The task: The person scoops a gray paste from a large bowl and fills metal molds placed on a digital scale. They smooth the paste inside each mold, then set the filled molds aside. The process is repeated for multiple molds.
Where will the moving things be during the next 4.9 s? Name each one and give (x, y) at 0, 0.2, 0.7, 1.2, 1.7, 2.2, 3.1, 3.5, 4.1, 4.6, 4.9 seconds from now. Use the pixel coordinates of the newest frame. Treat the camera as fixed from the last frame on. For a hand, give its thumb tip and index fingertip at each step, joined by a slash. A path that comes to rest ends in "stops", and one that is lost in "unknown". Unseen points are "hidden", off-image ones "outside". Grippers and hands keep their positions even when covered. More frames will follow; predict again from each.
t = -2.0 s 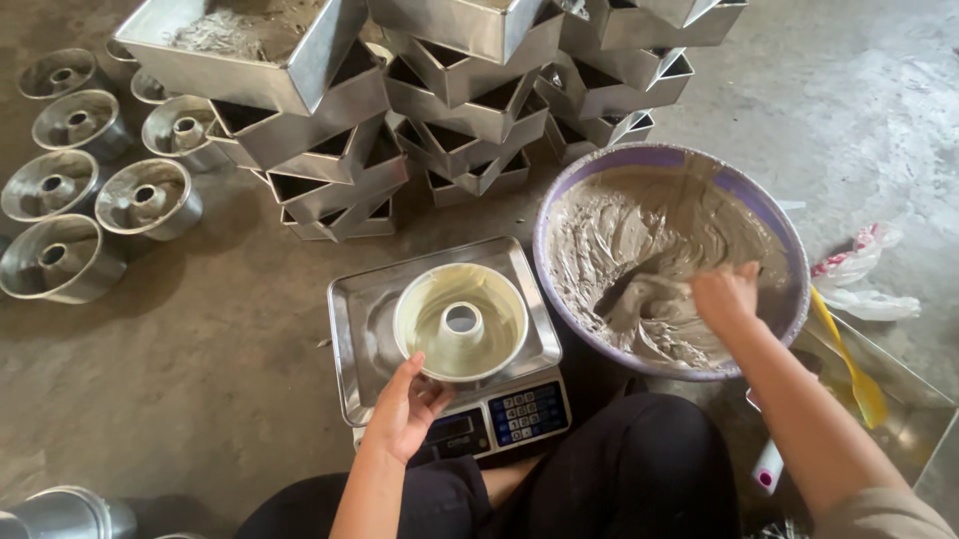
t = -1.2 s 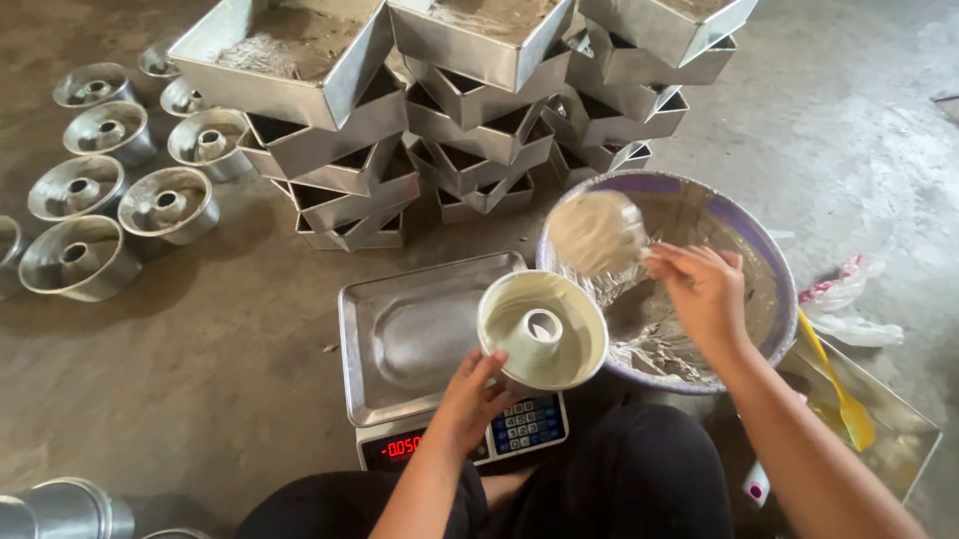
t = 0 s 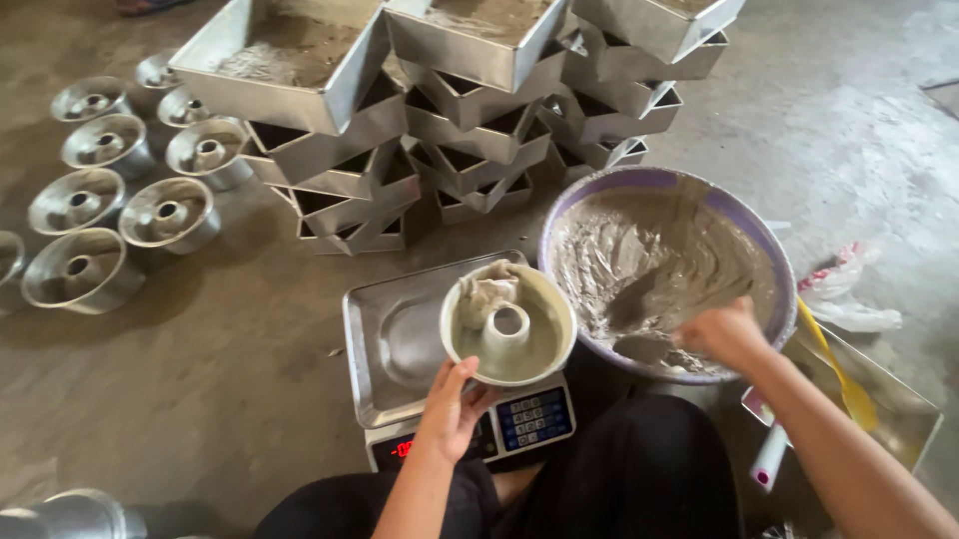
round metal ring mold: (508, 323) (499, 326) (503, 334) (554, 317) (493, 314) (458, 330) stops
cream plastic scoop spoon: (656, 347) (674, 306) (610, 319) (589, 249) (530, 253) (619, 208) (714, 337) (716, 310) (665, 250) (636, 255) (637, 253)
left hand: (469, 364)/(472, 348) (458, 364)/(463, 354) (457, 365)/(461, 356) (539, 359)/(510, 348) (488, 361)/(461, 348) (482, 383)/(470, 374) (364, 339)/(415, 313) (440, 333)/(410, 308) (333, 352)/(302, 337) (349, 367)/(318, 352) (362, 366)/(330, 347)
right hand: (682, 318)/(679, 311) (707, 316)/(707, 319) (625, 323)/(626, 330) (648, 256)/(647, 254) (575, 266)/(577, 254) (622, 271)/(623, 254) (751, 381)/(741, 346) (745, 352)/(745, 329) (672, 279)/(656, 277) (654, 280)/(629, 274) (658, 280)/(633, 277)

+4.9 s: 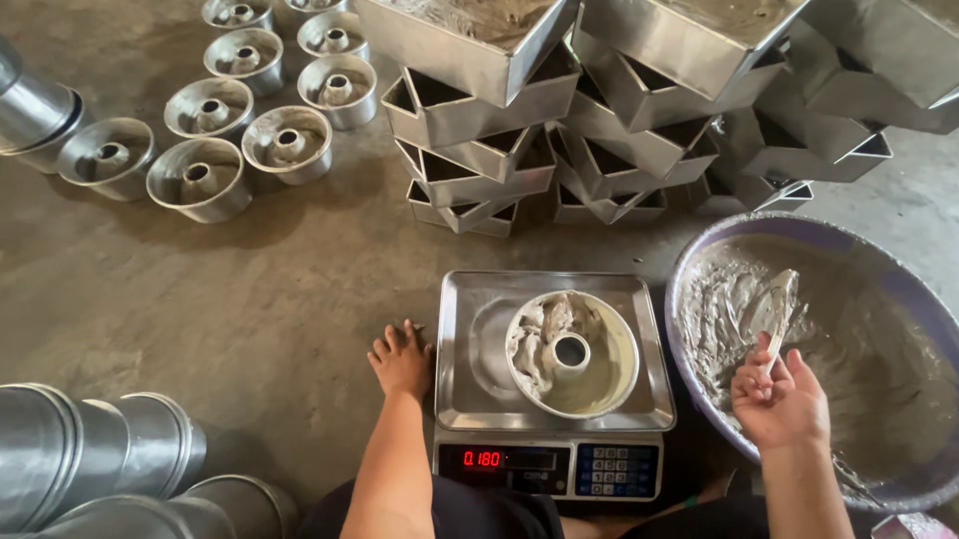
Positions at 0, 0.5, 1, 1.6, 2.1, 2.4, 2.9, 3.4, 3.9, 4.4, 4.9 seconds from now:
cream plastic scoop spoon: (776, 313) (766, 318) (764, 315) (758, 321) (780, 301) (890, 265) (785, 384) (556, 349) (553, 351) (912, 365) (839, 435)
left hand: (432, 342)/(406, 313) (380, 291)/(365, 267) (658, 330)/(683, 306) (622, 311)/(671, 291) (486, 360)/(477, 319) (455, 371)/(451, 345) (518, 353)/(510, 340) (536, 380)/(525, 366) (531, 393)/(519, 365) (453, 373)/(445, 360) (452, 377)/(442, 357)
right hand: (794, 351)/(762, 338) (773, 343)/(749, 336) (762, 334)/(744, 329) (755, 328)/(743, 326) (759, 343)/(753, 325) (874, 350)/(873, 327) (836, 408)/(827, 409) (611, 377)/(594, 354) (598, 383)/(588, 375) (896, 462)/(914, 423) (889, 515)/(878, 467)

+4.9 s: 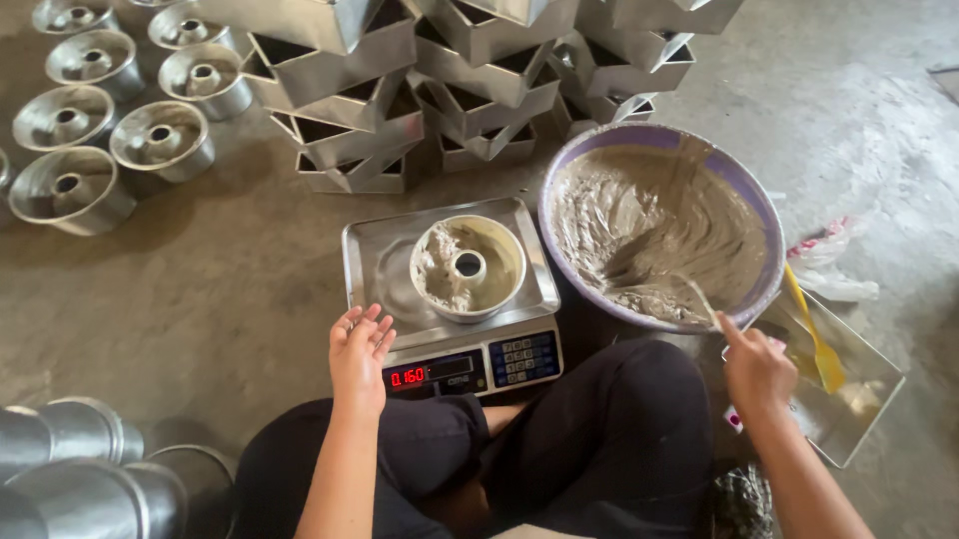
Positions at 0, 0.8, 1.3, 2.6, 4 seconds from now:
cream plastic scoop spoon: (695, 298) (467, 273) (455, 247) (703, 299) (446, 271)
left hand: (369, 323)/(358, 310) (417, 322)/(411, 304) (431, 287)/(408, 277) (349, 308)/(357, 293) (446, 301)/(430, 280)
right hand: (736, 347)/(723, 313) (529, 274)/(508, 263) (498, 271)/(485, 252) (742, 347)/(719, 313) (463, 250)/(463, 250)

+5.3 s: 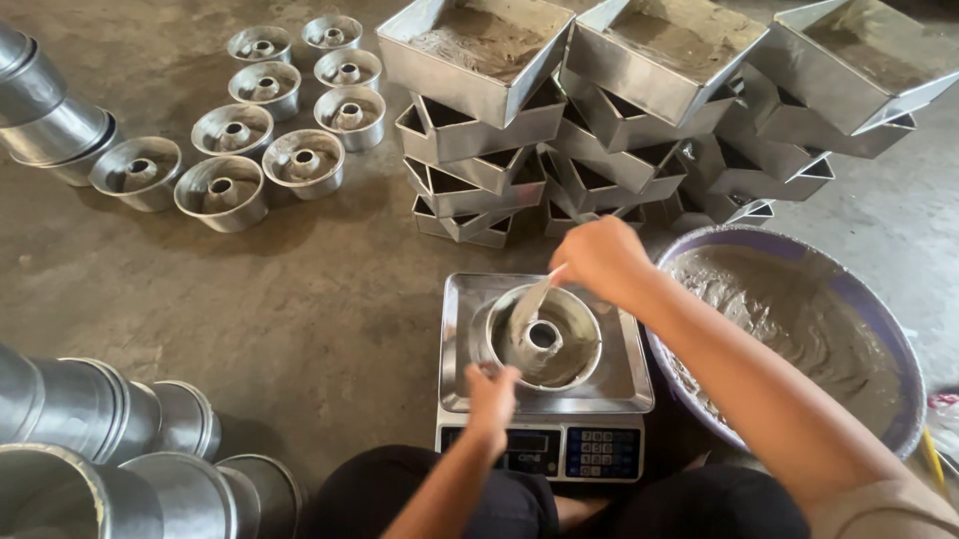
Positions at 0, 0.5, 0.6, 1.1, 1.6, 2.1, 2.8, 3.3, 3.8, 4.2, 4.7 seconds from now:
round metal ring mold: (542, 338) (535, 338) (528, 338) (524, 346) (519, 339) (525, 341) (520, 338) (517, 338) (519, 339) (529, 330) (540, 324)
cream plastic scoop spoon: (527, 308) (532, 297) (526, 305) (537, 297) (528, 295) (525, 300) (532, 300) (526, 310) (525, 312) (566, 328) (921, 319)
left hand: (512, 367)/(496, 359) (505, 377)/(494, 366) (488, 362)/(471, 355) (487, 375)/(480, 368) (478, 357)/(472, 353) (472, 337)/(467, 334) (474, 345)/(463, 332) (468, 327)/(461, 319) (468, 325)/(458, 314) (521, 365)/(519, 367) (457, 374)/(468, 378)
right hand: (558, 289)/(560, 272) (550, 274)/(570, 272) (547, 287)/(560, 278) (569, 270)/(582, 271) (546, 278)/(561, 279) (555, 290)/(554, 290) (564, 297)/(561, 297) (555, 301)/(549, 298) (567, 309)/(552, 306) (609, 351)/(601, 337) (901, 401)/(907, 391)

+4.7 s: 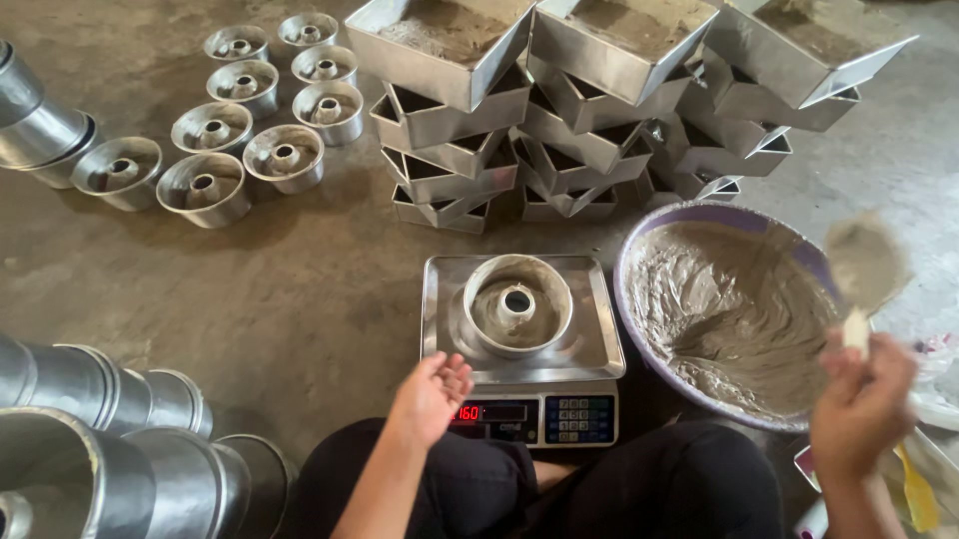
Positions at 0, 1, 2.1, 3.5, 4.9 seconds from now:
round metal ring mold: (517, 305) (517, 305) (358, 283) (372, 119) (372, 119)
cream plastic scoop spoon: (865, 277) (755, 391) (545, 263) (593, 276) (675, 310)
left hand: (440, 355)/(452, 359) (457, 337)/(453, 332) (345, 323)/(353, 320) (531, 339)/(495, 304) (573, 326)/(555, 294)
right hand: (849, 354)/(854, 345) (802, 426)/(788, 404) (562, 308)/(548, 304) (602, 327)/(588, 317) (690, 296)/(704, 273)

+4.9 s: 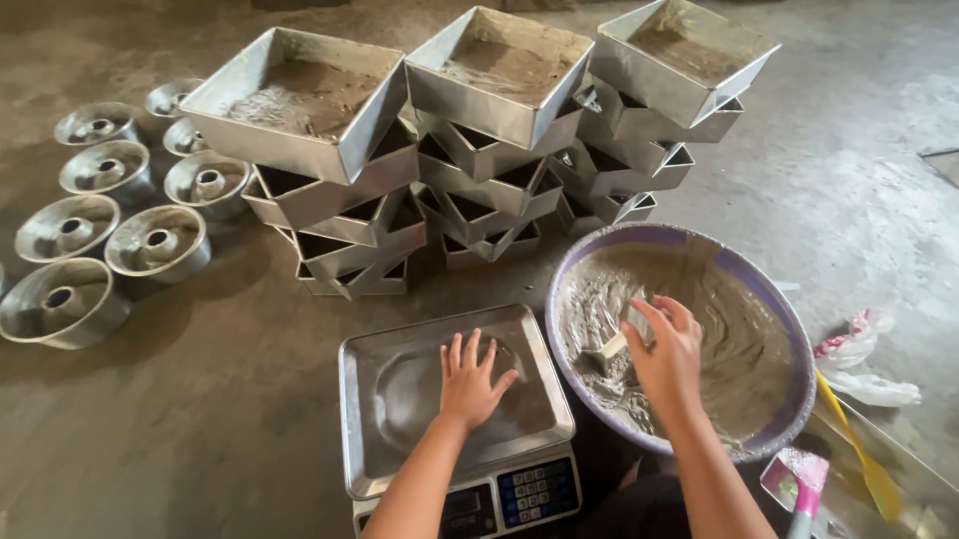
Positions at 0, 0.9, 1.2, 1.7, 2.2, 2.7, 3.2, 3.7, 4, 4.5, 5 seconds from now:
dark patterned cloth rag: hidden hidden hidden outside outside (525, 445) (485, 481) (491, 495) (468, 511) (458, 490) (457, 492)
left hand: (516, 373)/(493, 341) (510, 346)/(529, 320) (504, 402)/(515, 352) outside/(809, 508) outside (459, 461)/(469, 406) (510, 508)/(478, 449) (447, 506)/(471, 455) (470, 460)/(470, 444) (412, 472)/(463, 451) (436, 457)/(456, 453)
right hand: (623, 329)/(632, 303) (638, 354)/(634, 335) (635, 348)/(633, 327) outside outside (562, 408)/(531, 406) (481, 451)/(470, 455) (511, 433)/(484, 437) (478, 516)/(479, 495) (476, 515)/(480, 483) (469, 535)/(424, 507)

